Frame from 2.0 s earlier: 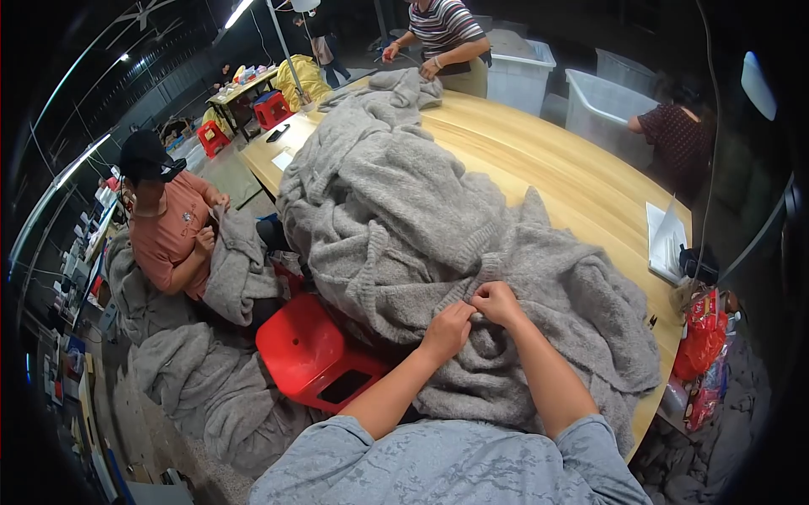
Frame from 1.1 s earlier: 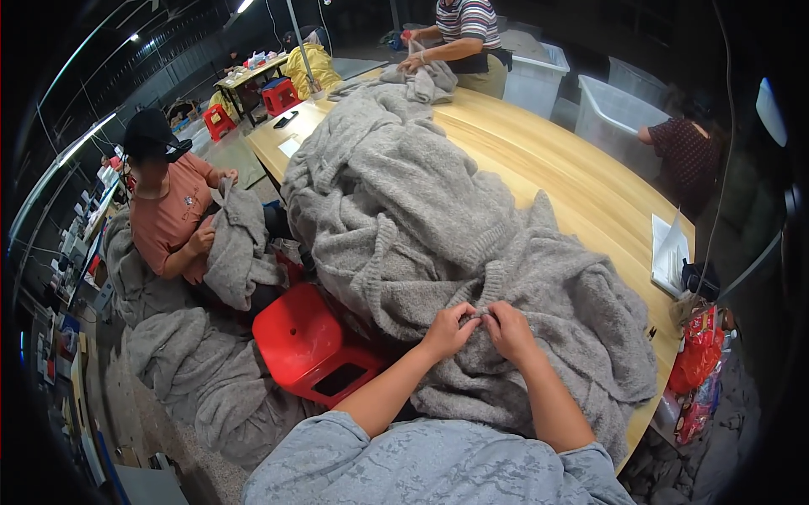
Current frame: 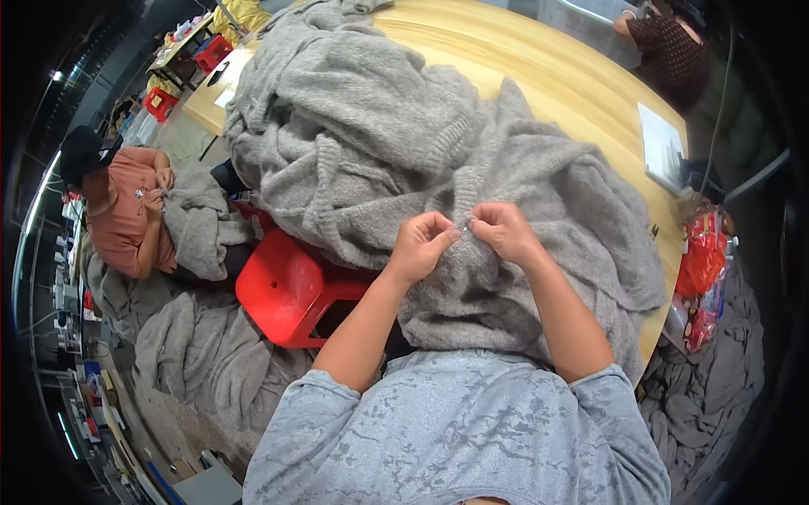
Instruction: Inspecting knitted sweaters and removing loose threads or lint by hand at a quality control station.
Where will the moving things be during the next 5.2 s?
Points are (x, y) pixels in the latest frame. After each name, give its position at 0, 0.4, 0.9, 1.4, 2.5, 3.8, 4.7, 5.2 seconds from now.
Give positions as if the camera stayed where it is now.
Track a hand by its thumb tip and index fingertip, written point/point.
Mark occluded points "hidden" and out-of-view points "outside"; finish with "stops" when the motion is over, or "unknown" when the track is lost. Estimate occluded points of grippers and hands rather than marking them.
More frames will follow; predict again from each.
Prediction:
grey knitted cardigan: (544, 227) (546, 225) (550, 232) (555, 236) (554, 249) (547, 243) (553, 233) (555, 235)
left hand: (459, 231)/(454, 232) (454, 232)/(451, 231) (454, 242)/(451, 236) (456, 236)/(453, 220) (418, 213)/(415, 199) (471, 263)/(464, 259) (459, 262)/(468, 253) (464, 259)/(470, 251)
right hand: (469, 221)/(471, 228) (468, 226)/(469, 231) (467, 232)/(468, 234) (465, 238)/(471, 241) (466, 270)/(474, 256) (481, 262)/(483, 254) (472, 247)/(479, 251) (472, 241)/(475, 249)

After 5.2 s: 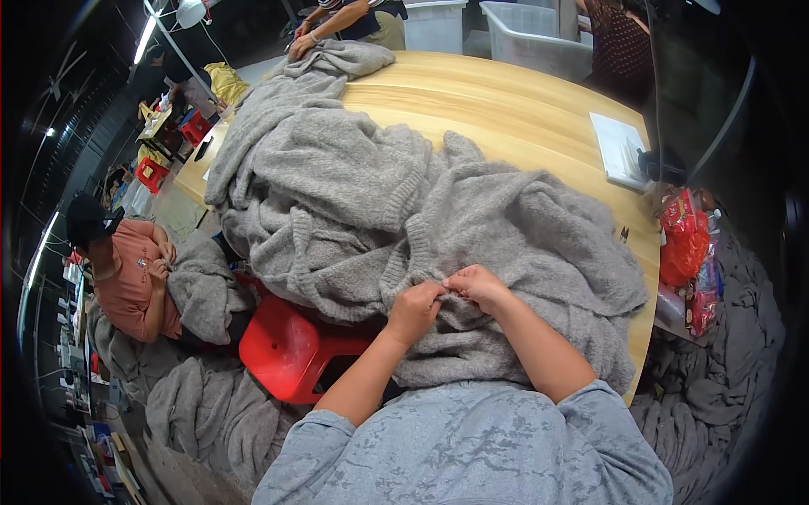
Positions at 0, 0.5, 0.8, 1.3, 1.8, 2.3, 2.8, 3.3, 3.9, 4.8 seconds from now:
left hand: (438, 300)/(442, 292) (438, 299)/(441, 285) (439, 296)/(441, 287) (441, 300)/(443, 294) (439, 300)/(442, 292) (444, 299)/(445, 292) (442, 291)/(438, 294) (472, 300)/(480, 284) (470, 303)/(468, 306) (457, 327)/(465, 320)
right hand: (443, 282)/(448, 289) (445, 291)/(450, 299) (447, 296)/(451, 292) (451, 293)/(454, 291) (452, 297)/(456, 293) (457, 295)/(458, 291) (455, 303)/(464, 298) (494, 312)/(504, 313) (472, 314)/(476, 314) (473, 310)/(476, 305)

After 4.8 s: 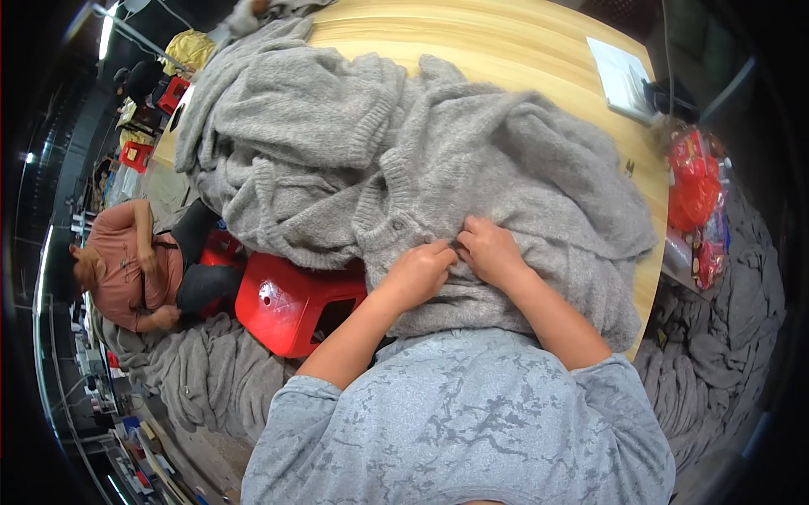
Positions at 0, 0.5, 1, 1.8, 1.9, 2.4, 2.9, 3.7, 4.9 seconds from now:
left hand: (444, 268)/(452, 260) (448, 253)/(455, 244) (454, 250)/(456, 240) (450, 236)/(460, 234) (449, 236)/(461, 234) (452, 239)/(455, 243) (453, 230)/(449, 240) (453, 243)/(445, 237) (476, 252)/(469, 253)
right hand: (462, 249)/(465, 243) (467, 240)/(468, 242) (465, 248)/(467, 238) (465, 236)/(467, 231) (464, 236)/(466, 230) (467, 237)/(464, 240) (464, 243)/(460, 242) (456, 228)/(463, 243) (482, 255)/(486, 253)

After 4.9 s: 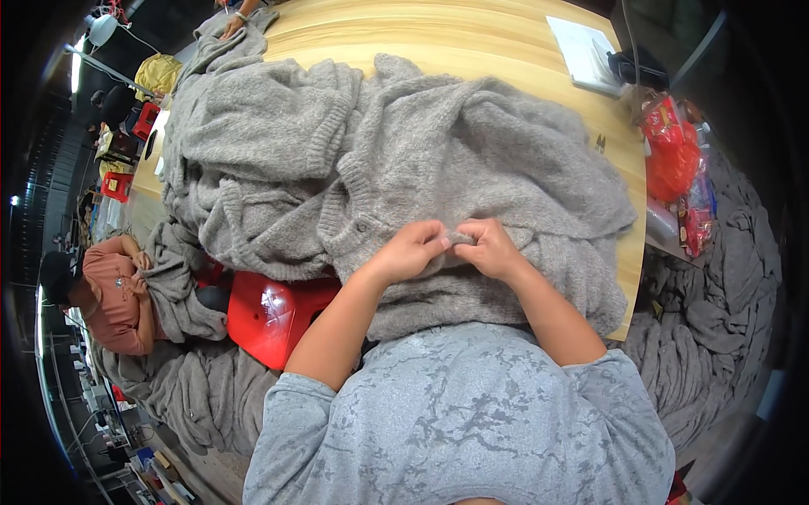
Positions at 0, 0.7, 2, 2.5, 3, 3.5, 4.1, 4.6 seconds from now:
left hand: (446, 247)/(440, 247) (435, 268)/(440, 260) (456, 254)/(460, 246) (450, 252)/(448, 247) (452, 251)/(449, 245) (449, 248)/(451, 244) (451, 245)/(455, 246) (411, 230)/(405, 207)
right hand: (453, 249)/(457, 246) (457, 220)/(452, 212) (463, 238)/(467, 244) (461, 241)/(462, 243) (466, 251)/(469, 246) (464, 246)/(470, 242) (472, 235)/(470, 233) (489, 250)/(487, 194)

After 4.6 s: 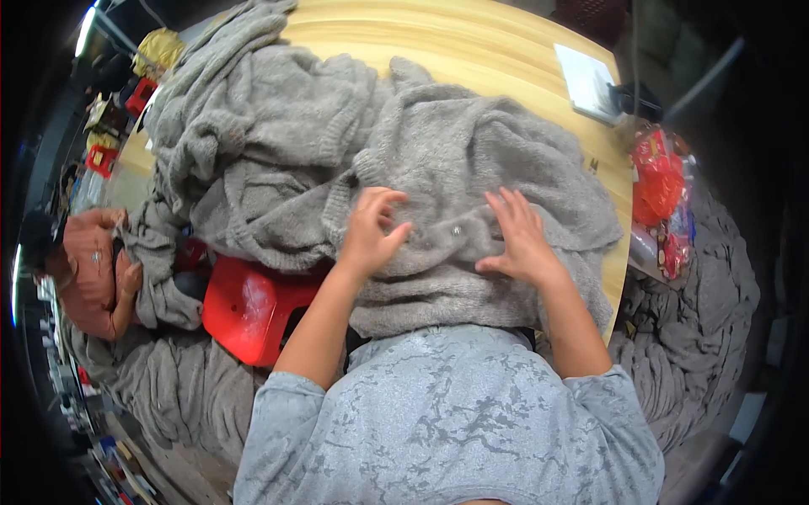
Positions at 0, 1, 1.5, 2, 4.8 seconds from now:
grey knitted cardigan: (470, 205) (700, 255) (605, 392) hidden hidden
grey knitted cardigan: (308, 114) (308, 114) (308, 114) (319, 125) (548, 193)
left hand: (412, 229)/(409, 206) (330, 196)/(331, 159) (340, 168)/(340, 137) (323, 147)/(319, 126) (365, 55)/(343, 11)

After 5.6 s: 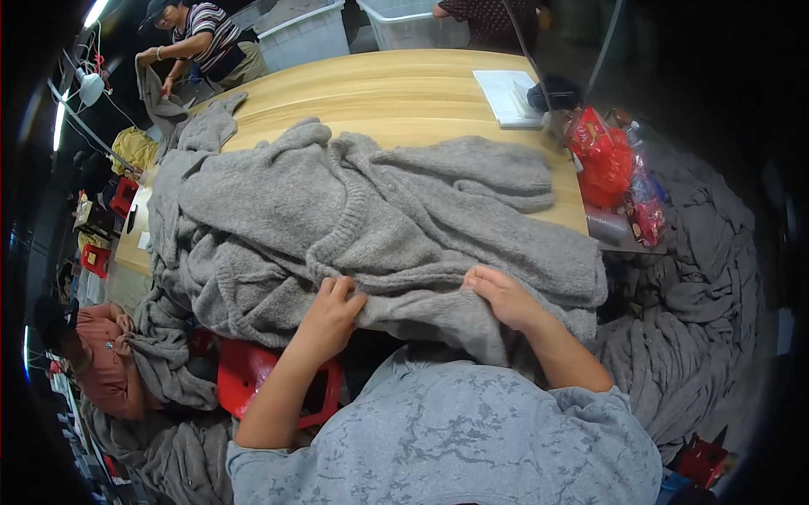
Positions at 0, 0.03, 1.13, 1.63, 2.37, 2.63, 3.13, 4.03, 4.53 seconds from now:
grey knitted cardigan: (449, 252) (449, 253) (436, 261) (453, 252) (470, 247) (452, 249) (453, 242) (454, 239) (452, 235)
left hand: (347, 316)/(365, 299) (347, 318)/(364, 302) (348, 287)/(350, 276) (360, 284)/(361, 275) (393, 298)/(393, 297) (373, 291)/(370, 288) (380, 306)/(380, 298) (390, 297)/(396, 284) (390, 301)/(395, 289)
right hand: (466, 283)/(462, 292) (468, 285)/(464, 293) (455, 238)/(456, 229) (595, 235)/(592, 213) (400, 295)/(408, 288) (427, 220)/(427, 211) (424, 283)/(418, 275) (396, 266)/(405, 269) (404, 282)/(403, 274)

